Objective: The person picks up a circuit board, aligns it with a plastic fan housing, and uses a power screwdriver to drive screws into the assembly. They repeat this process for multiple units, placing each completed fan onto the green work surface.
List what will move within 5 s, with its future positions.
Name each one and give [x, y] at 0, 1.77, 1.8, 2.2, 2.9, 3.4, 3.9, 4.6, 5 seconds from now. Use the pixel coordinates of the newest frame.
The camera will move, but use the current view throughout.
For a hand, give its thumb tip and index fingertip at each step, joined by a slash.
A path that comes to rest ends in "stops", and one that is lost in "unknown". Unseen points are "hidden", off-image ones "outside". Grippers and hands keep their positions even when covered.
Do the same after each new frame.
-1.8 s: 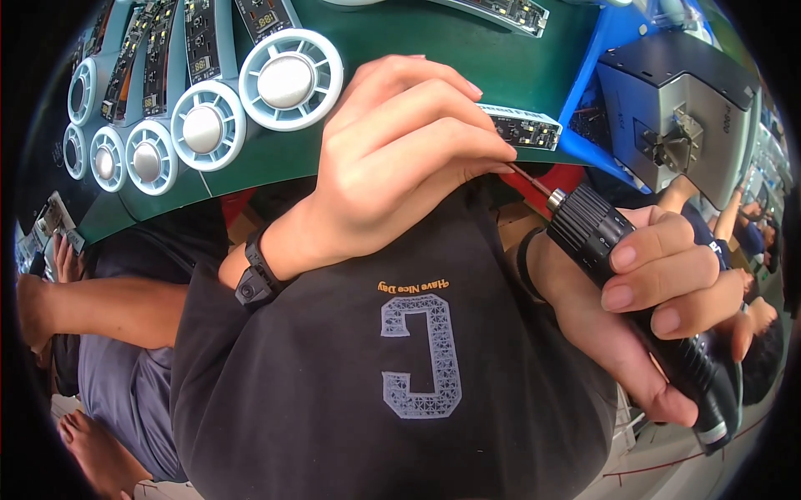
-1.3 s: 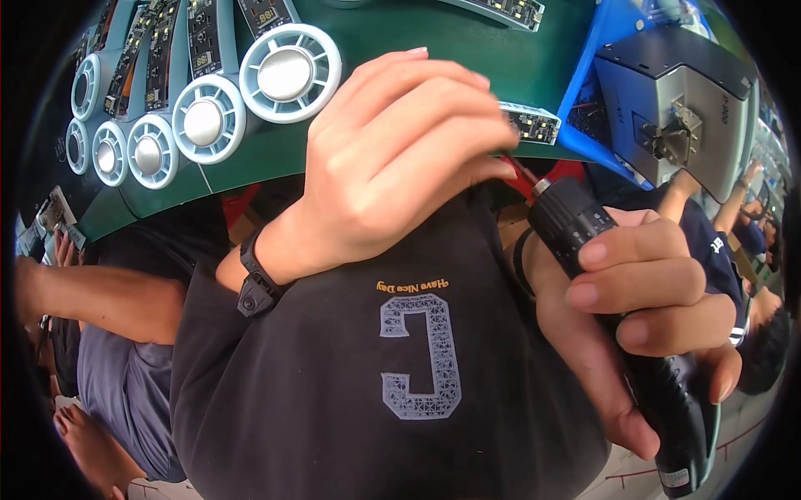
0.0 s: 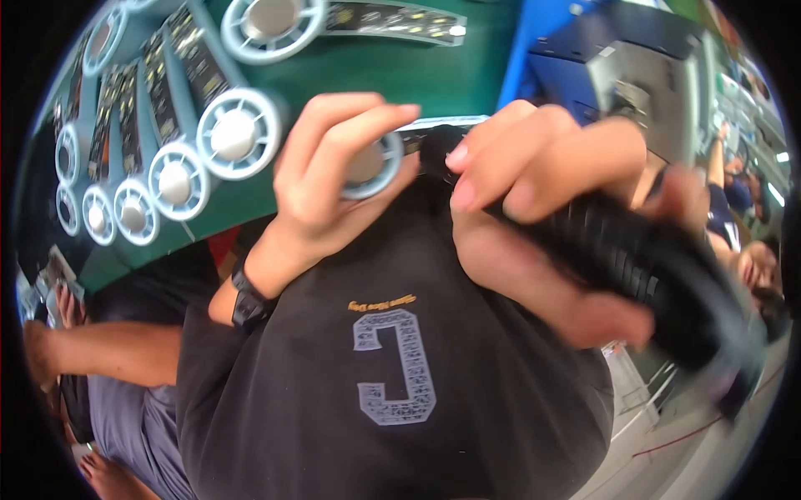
black electric screwdriver: [607, 250] [619, 304] [603, 309] [535, 307] [608, 285] [583, 285] [597, 227] [613, 251] [600, 242]
light blue handheld fan with circuit board: [400, 150] [423, 149] [420, 147] [408, 147] [396, 121] [413, 54] hidden hidden hidden
light blue handheld fan with circuit board: hidden outside outside outside outside outside outside outside [426, 98]
left hand: [410, 150]/[412, 107] [423, 155]/[428, 120] [421, 161]/[426, 127] [420, 150]/[424, 116] [399, 156]/[413, 129] [391, 60]/[392, 21] unknown
right hand: [625, 438]/[742, 316] [661, 409]/[722, 324] [624, 438]/[699, 375] [548, 460]/[672, 330] [586, 354]/[616, 136] [593, 302]/[607, 220] [572, 237]/[604, 146] [566, 243]/[618, 155] [600, 257]/[638, 171]

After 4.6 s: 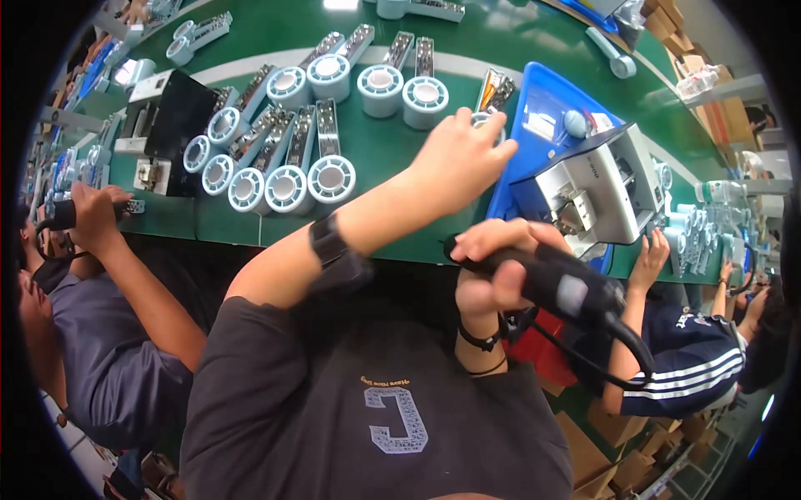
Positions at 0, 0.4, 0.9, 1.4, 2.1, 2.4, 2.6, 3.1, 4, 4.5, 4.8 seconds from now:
black electric screwdriver: [541, 272] [542, 285] [536, 286] [611, 335] [630, 240] [565, 282] [557, 264] [547, 249] [637, 241] [552, 289] [544, 276]
light blue handheld fan with circuit board: [491, 110] [431, 192] [442, 206] [449, 210] [437, 225] [436, 220] stops
left hand: [489, 170]/[495, 149] [425, 230]/[423, 213] [428, 225]/[433, 201] [425, 224]/[440, 201] [419, 235]/[427, 219] [422, 235]/[430, 219] [422, 236]/[431, 219] [421, 246]/[433, 224] [419, 231]/[436, 206] [419, 232]/[436, 208] [421, 239]/[441, 213]
right hand: [496, 257]/[532, 208] [537, 287]/[570, 235] [543, 325]/[591, 249] [639, 394]/[685, 319] [685, 264]/[649, 228] [611, 309]/[613, 242] [609, 301]/[593, 219] [593, 270]/[574, 206] [695, 293]/[687, 249] [598, 328]/[593, 251] [589, 313]/[581, 241]

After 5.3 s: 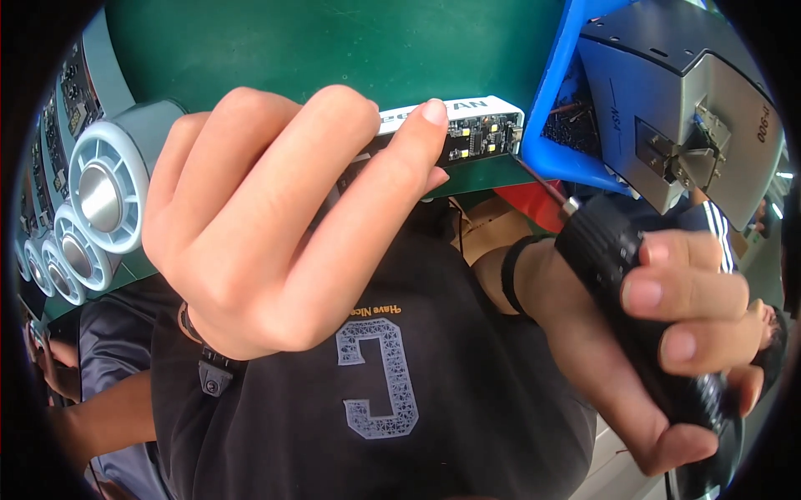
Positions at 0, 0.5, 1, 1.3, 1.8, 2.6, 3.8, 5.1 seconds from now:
black electric screwdriver: [651, 337] [651, 342] [656, 343] [652, 328] [654, 315] [670, 363] [540, 404] [687, 289]
light blue handheld fan with circuit board: [407, 135] [408, 135] [407, 134] [409, 137] [409, 128] [326, 163] [344, 168] [299, 151]
left hand: [373, 165]/[413, 114] [365, 160]/[408, 110] [365, 159]/[410, 109] [371, 159]/[417, 111] [376, 156]/[418, 110] [333, 140]/[234, 74] [342, 160]/[299, 99] [321, 138]/[269, 83]
right hand: [656, 485]/[729, 389] [670, 478]/[741, 370] [672, 478]/[738, 381] [687, 466]/[751, 364] [680, 449]/[746, 342] [687, 473]/[706, 400] unknown

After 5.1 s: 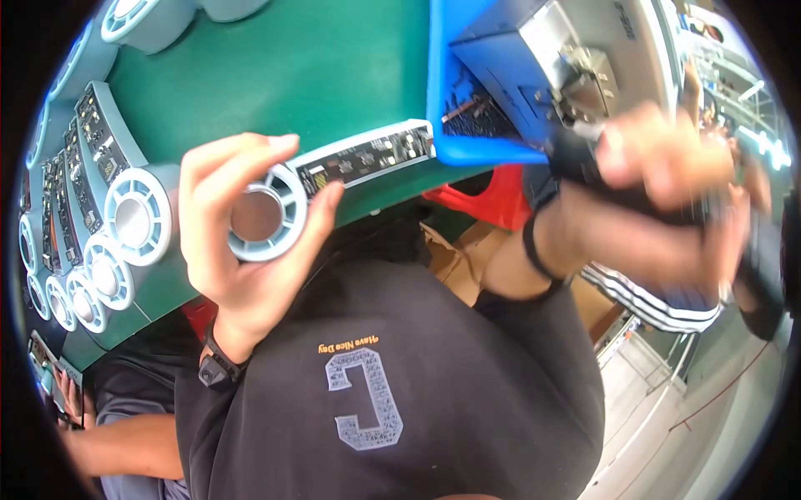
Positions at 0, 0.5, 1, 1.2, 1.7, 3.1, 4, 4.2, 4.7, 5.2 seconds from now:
black electric screwdriver: [663, 200] [710, 169] [607, 338] [567, 334] [563, 324] [610, 331] [580, 260] [576, 270] [561, 267] [549, 278]
light blue handheld fan with circuit board: [304, 185] [323, 192] [342, 184] [341, 184] [354, 177] [269, 48] [237, 80] stops
light blue handheld fan with circuit board: hidden hidden hidden hidden hidden outside outside [156, 24] [319, 170] [338, 174]
left hand: [319, 175]/[274, 125] [345, 187]/[314, 141] [354, 196]/[320, 144] [350, 194]/[318, 145] [348, 186]/[326, 139] [240, 83]/[260, 6] outside [324, 69]/outside [318, 236]/[341, 182] [325, 194]/[316, 164]
right hand: [746, 248]/[702, 164] [773, 206]/[741, 146] [683, 434]/[662, 351] [670, 423]/[647, 332] [660, 457]/[673, 381] [634, 341]/[684, 276] [569, 287]/[596, 152] [577, 294]/[605, 168] [609, 327]/[657, 205] [591, 349]/[644, 242]

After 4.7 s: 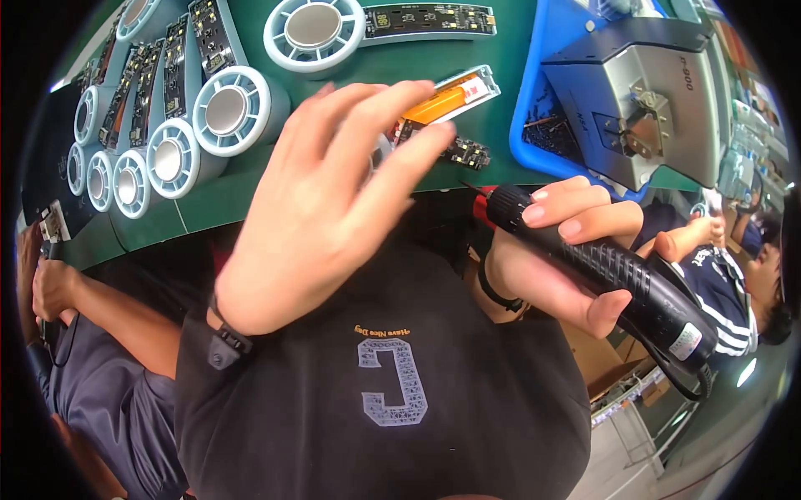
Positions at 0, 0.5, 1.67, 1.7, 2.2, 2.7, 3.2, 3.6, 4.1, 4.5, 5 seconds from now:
black electric screwdriver: [601, 269] [588, 278] [734, 217] [733, 219] [662, 287] [637, 257] [635, 237] [723, 295] [671, 307] [626, 285] [622, 264]
light blue handheld fan with circuit board: [413, 125] [426, 135] [436, 157] [438, 158] [441, 160] [430, 159] [432, 159] [409, 166] [404, 166] [425, 160] [430, 159]
left hand: [387, 191]/[428, 142] [405, 156]/[409, 122] [411, 177]/[433, 150] [414, 177]/[434, 151] [418, 185]/[448, 152] [410, 179]/[434, 147] [416, 180]/[442, 147] [393, 180]/[416, 152] [384, 185]/[406, 155] [408, 180]/[432, 148] [409, 176]/[434, 144]
right hand: [636, 334]/[691, 228] [614, 356]/[677, 256] [768, 323]/[767, 230] [769, 319]/[768, 230] [713, 418]/[749, 315] [718, 342]/[727, 205] [706, 343]/[714, 215] [757, 380]/[758, 290] [719, 411]/[732, 311] [688, 399]/[720, 274] [677, 375]/[704, 248]

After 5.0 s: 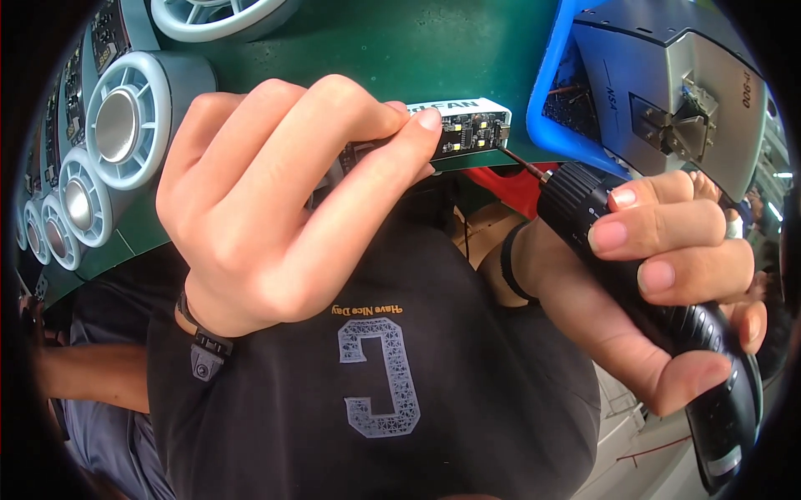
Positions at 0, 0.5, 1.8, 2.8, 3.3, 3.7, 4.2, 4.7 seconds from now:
black electric screwdriver: [657, 300] [726, 328] [636, 345] [658, 342] [640, 308] [561, 400] [478, 468] [489, 456]
light blue handheld fan with circuit board: [411, 132] [406, 133] [415, 145] [419, 155] [412, 137] stops
left hand: [382, 153]/[417, 114] [387, 160]/[430, 124] [402, 155]/[404, 86] [422, 200]/[415, 124] [424, 227]/[415, 167] [327, 432]/[358, 370] [265, 488]/outside [337, 498]/outside
right hand: [685, 428]/[751, 326] [722, 429]/[759, 374] outside/[699, 409] [682, 488]/[722, 446] [696, 440]/[720, 395] [645, 491]/[646, 469] outside/[593, 490] [633, 489]/[623, 487]

